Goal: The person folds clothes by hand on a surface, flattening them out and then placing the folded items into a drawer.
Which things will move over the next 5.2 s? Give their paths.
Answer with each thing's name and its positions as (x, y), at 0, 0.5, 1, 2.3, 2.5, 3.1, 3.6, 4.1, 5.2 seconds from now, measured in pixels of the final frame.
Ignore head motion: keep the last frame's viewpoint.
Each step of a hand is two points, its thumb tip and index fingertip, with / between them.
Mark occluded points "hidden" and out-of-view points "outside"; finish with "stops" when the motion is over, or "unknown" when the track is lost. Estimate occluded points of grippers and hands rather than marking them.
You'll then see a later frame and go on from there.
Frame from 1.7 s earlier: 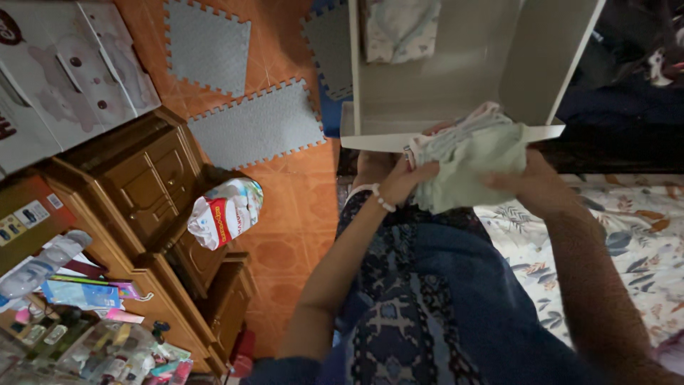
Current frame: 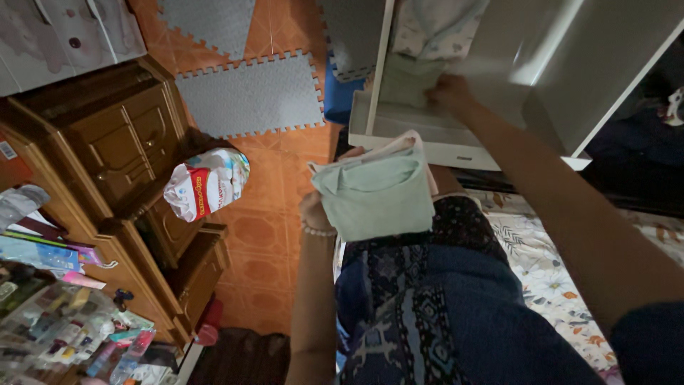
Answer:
pale green folded garment: (409, 83) (409, 98) (409, 98) hidden hidden hidden hidden hidden hidden
mustard yellow folded garment: hidden outside outside (400, 109) (389, 122) (389, 122) (389, 122) (389, 122) hidden
mint green folded shirt: (378, 197) (375, 221) (375, 213) (412, 206) (422, 188) (412, 190) (408, 192) (411, 210) (406, 106)
pale pink folded shirt with SPACE print: (400, 144) (393, 172) (392, 165) (432, 160) (444, 140) (425, 127) (418, 125) (430, 152) (426, 220)
left hand: (315, 195)/(359, 153) (313, 211)/(345, 181) (312, 216)/(347, 175) (368, 191)/(380, 146) (385, 178)/(387, 142) (400, 185)/(401, 141) (395, 189)/(388, 138) (374, 172)/(404, 147) (399, 225)/(419, 200)
right hand: (426, 92)/(433, 95) outside outside (426, 110)/(425, 102) (427, 107)/(427, 99) (446, 187)/(461, 172) (443, 186)/(452, 180) (438, 200)/(440, 175) (413, 97)/(418, 86)

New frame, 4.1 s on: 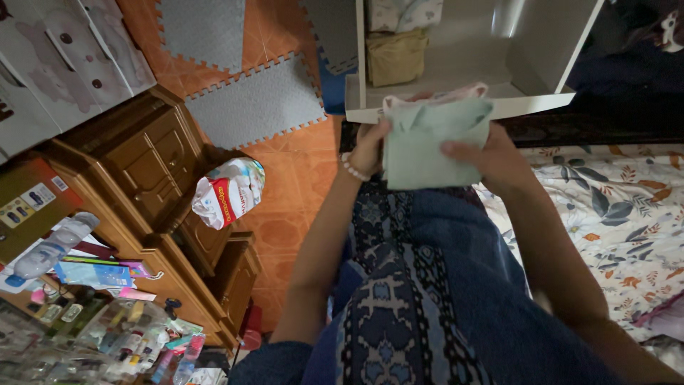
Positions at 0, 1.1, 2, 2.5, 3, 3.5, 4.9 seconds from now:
mint green folded shirt: (434, 144) (411, 62) (388, 76) (388, 76) (388, 76) (388, 76) hidden
pale pink folded shirt with SPACE print: (444, 97) (437, 175) (424, 151) (425, 153) (431, 149) (463, 95) (397, 86)
left hand: (387, 120)/(414, 97) (410, 181)/(428, 157) (398, 156)/(387, 109) (394, 145)/(391, 116) (368, 126)/(401, 124) (369, 119)/(384, 91) (389, 120)/(387, 105)
right hand: (451, 149)/(451, 126) (414, 58)/(418, 48) (496, 75)/(486, 94) (451, 165)/(465, 147) (453, 157)/(462, 135) (474, 86)/(474, 73) (391, 118)/(392, 105)

